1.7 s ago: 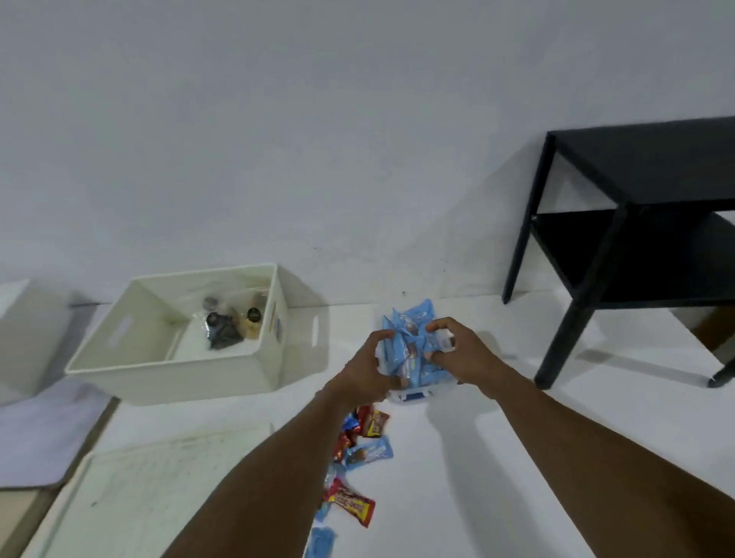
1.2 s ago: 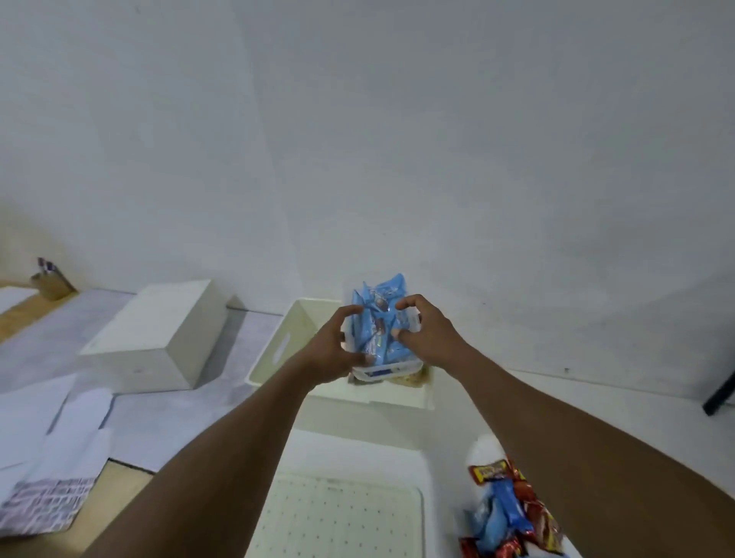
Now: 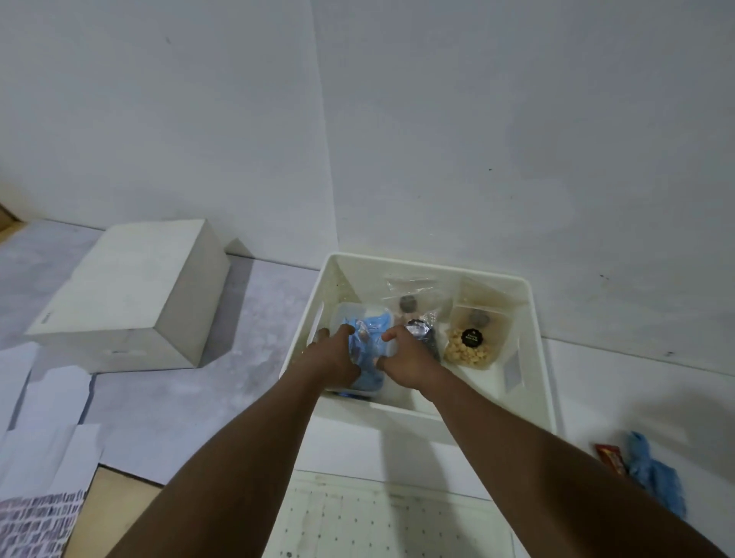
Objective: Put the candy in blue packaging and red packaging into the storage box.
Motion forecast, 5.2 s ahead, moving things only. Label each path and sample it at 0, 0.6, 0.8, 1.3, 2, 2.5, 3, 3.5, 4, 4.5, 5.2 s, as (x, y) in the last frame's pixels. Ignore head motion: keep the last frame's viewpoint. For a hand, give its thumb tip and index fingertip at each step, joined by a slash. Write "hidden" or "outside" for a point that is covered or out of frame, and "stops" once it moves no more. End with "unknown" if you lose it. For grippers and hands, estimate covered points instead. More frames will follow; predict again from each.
handful of mostly blue candies: (583, 539) (583, 539) (583, 539) (583, 539) (578, 532) (596, 494) (480, 356) (444, 373) (456, 397) stops
handful of mostly red candies: (650, 474) (650, 474) (650, 474) (650, 474) (640, 514) (656, 503) (545, 375) (473, 386) (487, 401) stops
bunch of red-yellow and blue candies: (591, 513) (591, 513) (591, 513) (591, 513) (591, 513) (591, 513) (591, 513) (591, 513) (591, 513) (591, 513) (582, 487)
left hand: (362, 371)/(352, 332) (565, 436)/(549, 413) (643, 543)/(605, 481) outside/(629, 529) outside/(612, 528) (630, 549)/(630, 500) (496, 386)/(499, 355) (456, 381)/(448, 354) (502, 422)/(495, 389) outside outside/(567, 540)
right hand: (378, 361)/(383, 338) (616, 445)/(608, 433) (666, 529)/(655, 488) (623, 521)/(612, 471) (646, 557)/(635, 520) (693, 504)/(669, 474) (565, 362)/(540, 338) (473, 368)/(464, 352) (575, 414)/(553, 407) outside outside/(594, 499)

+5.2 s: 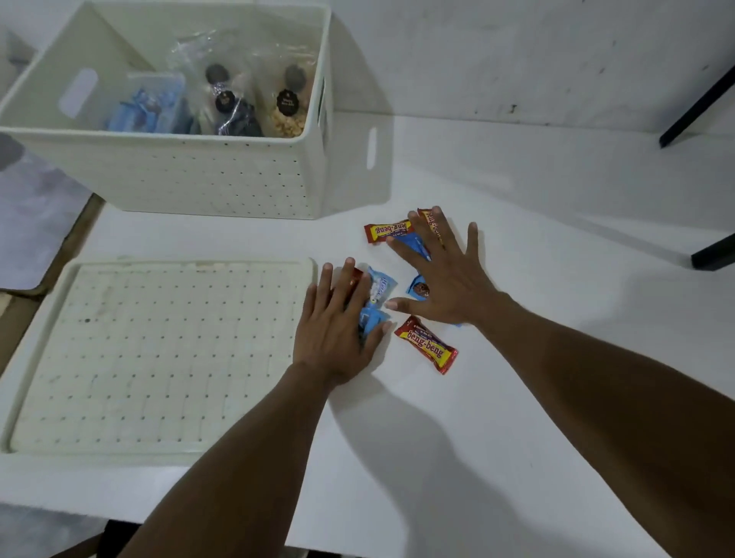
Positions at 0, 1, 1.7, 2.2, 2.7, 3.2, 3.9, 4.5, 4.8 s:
bunch of light blue and red candies: (373, 305) (405, 318) (420, 329) (405, 319) (409, 296) (327, 163) (138, 55) (185, 137) (185, 137)
bunch of red-yellow and blue candies: (411, 246) (473, 315) (468, 323) (470, 318) (470, 309) (433, 175) (218, 73) (236, 137) (236, 137)
left hand: (387, 322)/(363, 271) (434, 349)/(411, 311) (438, 359)/(429, 323) (424, 352)/(414, 313) (409, 344)/(420, 296) (333, 216)/(338, 132) (143, 78)/(146, 22) (173, 102)/(183, 79) (92, 115)/(102, 101)
right hand: (391, 300)/(396, 235) (455, 347)/(469, 297) (474, 337)/(466, 315) (480, 336)/(470, 311) (481, 331)/(466, 306) (466, 207)/(424, 163) (193, 47)/(170, 43) (218, 79)/(213, 82) (193, 114)/(185, 110)

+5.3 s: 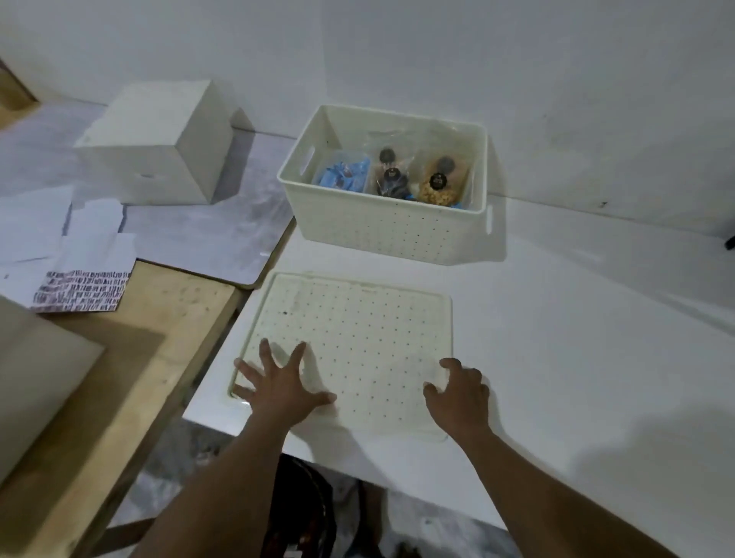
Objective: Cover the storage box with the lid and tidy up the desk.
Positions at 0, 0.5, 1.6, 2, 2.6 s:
white perforated lid: (350, 347) (350, 351) (387, 193) (398, 175) (399, 193)
left hand: (338, 392)/(302, 344) (327, 389)/(273, 341) (317, 184)/(275, 154) (330, 138)/(299, 122) (339, 167)/(309, 150)
right hand: (426, 387)/(439, 366) (424, 379)/(432, 350) (484, 173)/(487, 153) (471, 145)/(477, 132) (464, 175)/(475, 160)

